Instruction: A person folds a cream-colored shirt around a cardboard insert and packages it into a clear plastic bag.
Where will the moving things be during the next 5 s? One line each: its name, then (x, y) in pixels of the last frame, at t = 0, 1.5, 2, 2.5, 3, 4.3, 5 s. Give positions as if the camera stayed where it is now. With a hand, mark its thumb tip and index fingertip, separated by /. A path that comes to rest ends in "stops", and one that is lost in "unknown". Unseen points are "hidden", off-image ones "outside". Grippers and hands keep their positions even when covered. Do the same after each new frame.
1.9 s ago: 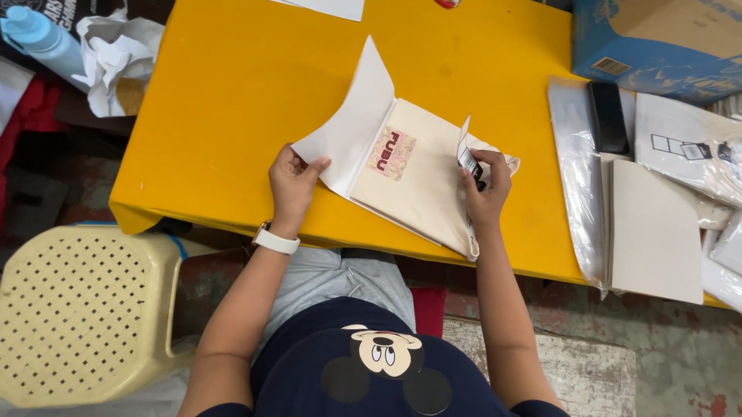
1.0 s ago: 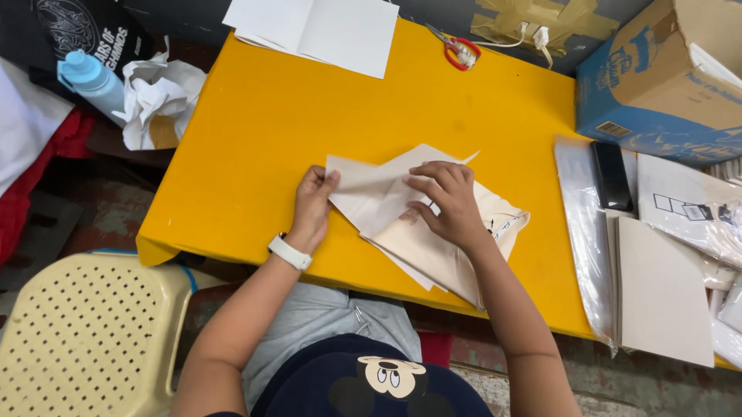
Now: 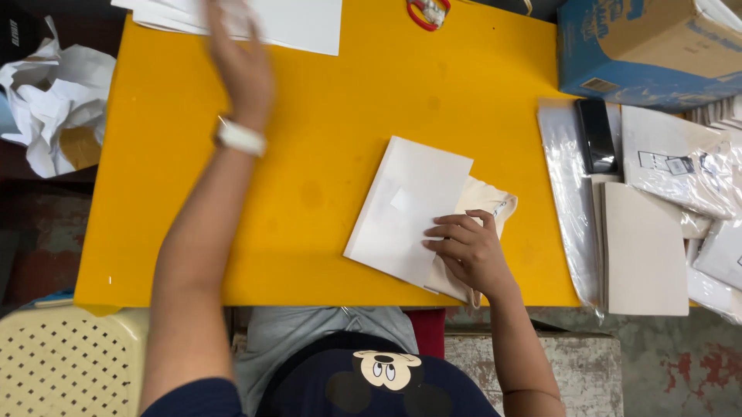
folded cream shirt with tags: (446, 237) (440, 235) (414, 225) (415, 228) (416, 223) (415, 221) (421, 232)
white paper sheet: (272, 17) outside stops
white wrapping paper: (406, 208) (410, 212) (426, 188) (432, 192) (426, 192) (434, 196) (430, 184)
left hand: (244, 28)/(218, 18) (401, 269)/(430, 252) (367, 221)/(399, 219) (458, 180)/(457, 147) (392, 244)/(376, 233) (387, 329)/(391, 304) (473, 170)/(475, 168)
right hand: (434, 243)/(425, 246) (454, 233)/(438, 206) (469, 245)/(461, 221) (447, 242)/(449, 211) (439, 239)/(446, 211) (477, 301)/(477, 304) (556, 125)/(556, 129)

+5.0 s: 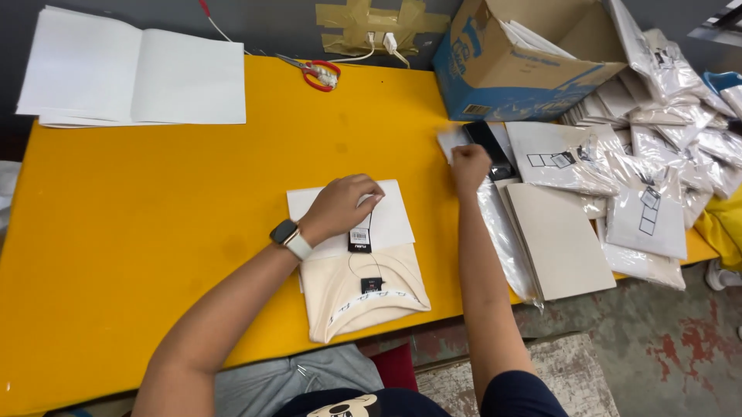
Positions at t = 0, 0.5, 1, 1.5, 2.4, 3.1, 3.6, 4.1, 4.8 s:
clear plastic bag: (481, 197) (477, 176) (459, 169) (393, 133) (289, 118) (296, 116) (303, 116) (359, 127) (356, 130)
left hand: (380, 196)/(383, 195) (468, 173)/(454, 153) (427, 144)/(426, 145) (331, 102)/(336, 101) (289, 183)/(289, 168) (282, 153)/(289, 139) (301, 141)/(308, 135) (330, 148)/(334, 145) (312, 164)/(318, 163)
right hand: (456, 149)/(457, 152) (461, 154)/(463, 150) (479, 153)/(506, 138) (449, 147)/(443, 132) (336, 142)/(334, 138) (337, 152)/(334, 142) (362, 141)/(360, 141) (411, 173)/(407, 165) (402, 177)/(393, 173)

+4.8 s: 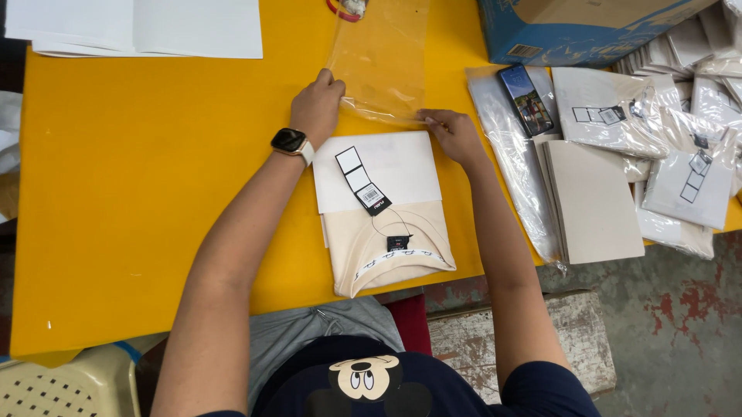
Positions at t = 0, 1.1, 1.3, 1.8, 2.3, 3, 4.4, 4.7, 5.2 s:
folded cream shirt with tags: (383, 218) (376, 216) (377, 218) (376, 212) (376, 213) (378, 220) (374, 238) (369, 236) (367, 237)
white wrapping paper: (377, 171) (363, 169) (363, 172) (362, 166) (363, 170) (368, 172) (359, 186) stops
clear plastic bag: (380, 60) (370, 91) (366, 96) (359, 88) (346, 94) (345, 106) (344, 171) (342, 171) (340, 181)
left hand: (329, 99)/(336, 99) (291, 133)/(296, 138) (291, 153)/(294, 155) (289, 145)/(292, 147) (300, 176)/(302, 179) (304, 192)/(311, 195) (340, 269)/(341, 268) stops
right hand: (428, 118)/(418, 113) (411, 177)/(403, 158) (411, 176)/(403, 158) (410, 160)/(406, 154) (410, 158)/(407, 154) (420, 162)/(411, 158) (363, 238)/(372, 221) (377, 237)/(373, 224) (402, 293)/(395, 207)

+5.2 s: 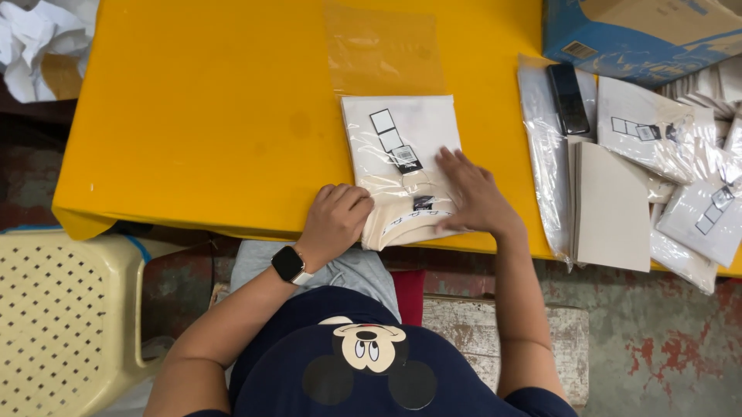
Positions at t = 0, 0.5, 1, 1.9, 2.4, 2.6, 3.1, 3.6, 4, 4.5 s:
folded cream shirt with tags: (403, 177) (417, 159) (405, 145) (400, 113) (404, 108) (406, 105) (398, 111) (389, 110) (384, 130) (372, 154)
white wrapping paper: (400, 133) (417, 118) (399, 101) (397, 71) (399, 64) (401, 60) (392, 68) (377, 68) (343, 121) (350, 193)
clear plastic bag: (392, 116) (416, 130) (404, 133) (402, 114) (404, 108) (406, 108) (398, 119) (391, 126) (405, 132) (375, 149)
left hand: (371, 205)/(371, 207) (370, 217)/(374, 215) (417, 226)/(432, 213) (430, 228)/(452, 214) (423, 204)/(449, 190) (426, 203)/(454, 185) (439, 218)/(443, 197) (397, 110)/(408, 78) (313, 140)/(294, 114) (385, 121)/(385, 81)
right hand: (425, 236)/(435, 156) (442, 224)/(450, 194) (436, 233)/(447, 228) (473, 204)/(424, 176) (469, 201)/(441, 188) (467, 201)/(437, 187) (462, 189)/(431, 169) (464, 203)/(454, 182) (570, 187)/(591, 179) (410, 139)/(429, 107)

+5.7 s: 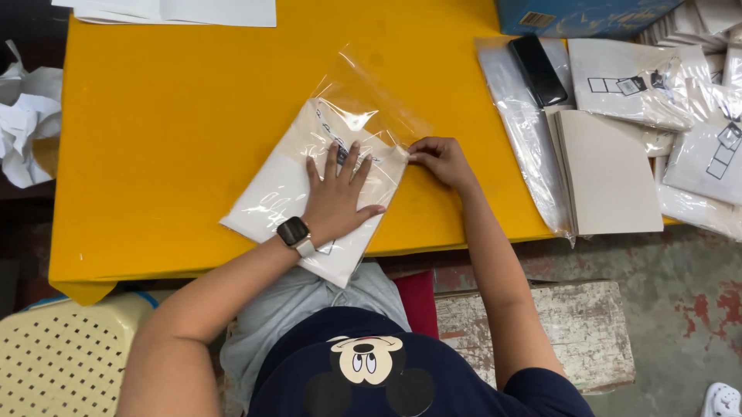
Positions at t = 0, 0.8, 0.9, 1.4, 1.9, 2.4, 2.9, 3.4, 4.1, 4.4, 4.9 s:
folded cream shirt with tags: (327, 183) (316, 162) (315, 139) (312, 105) (317, 107) (339, 110) (385, 127) (390, 122) stops
white wrapping paper: (301, 220) (272, 184) (265, 148) (272, 91) (272, 91) (291, 95) (348, 112) stops
clear plastic bag: (330, 171) (324, 157) (324, 138) (328, 110) (326, 107) (319, 107) (294, 108) (283, 104) stops
left hand: (383, 204)/(366, 156) (352, 209)/(363, 158) (330, 194)/(360, 152) (398, 173)/(397, 175) (217, 84)/(204, 89) (212, 86)/(207, 85) (214, 88)/(208, 79) (422, 183)/(422, 180) (418, 180)/(423, 180) (416, 179)/(422, 181) (421, 186)/(426, 183)
right hand: (410, 155)/(408, 148) (423, 154)/(433, 133) (421, 150)/(434, 141) (423, 179)/(417, 172) (376, 148)/(365, 140) (393, 153)/(391, 147) (454, 180)/(462, 173) (439, 193)/(442, 175) (439, 189)/(436, 186) stops

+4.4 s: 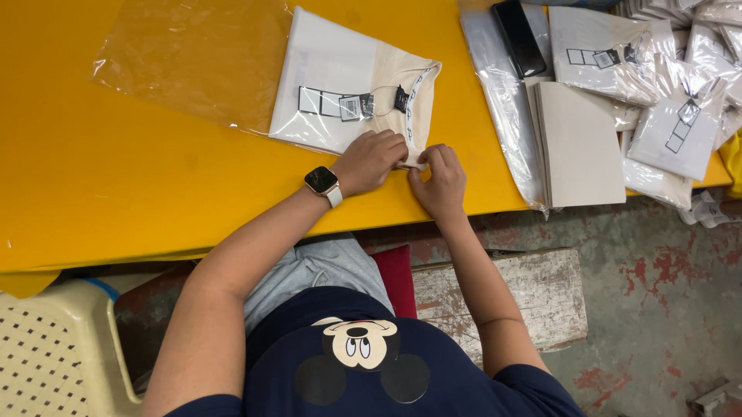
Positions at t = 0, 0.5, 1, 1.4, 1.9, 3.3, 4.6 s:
folded cream shirt with tags: (370, 93) (369, 93) (369, 92) (368, 91) (364, 96) (320, 99) (327, 149)
white wrapping paper: (326, 80) (326, 80) (326, 80) (326, 80) (318, 75) (276, 69) (320, 193)
clear plastic bag: (249, 70) (249, 72) (249, 70) (249, 68) (259, 63) (333, 108) (326, 141)
left hand: (398, 157)/(404, 159) (403, 164)/(408, 161) (403, 165)/(409, 166) (404, 169)/(408, 170) (426, 106)/(405, 69) (224, 90)/(197, 53) (285, 75)/(261, 67)
right hand: (420, 168)/(423, 165) (423, 171)/(424, 165) (425, 172)/(431, 163) (431, 171)/(440, 151) (428, 119)/(419, 115) (501, 163)/(481, 148) (396, 87)/(407, 91)

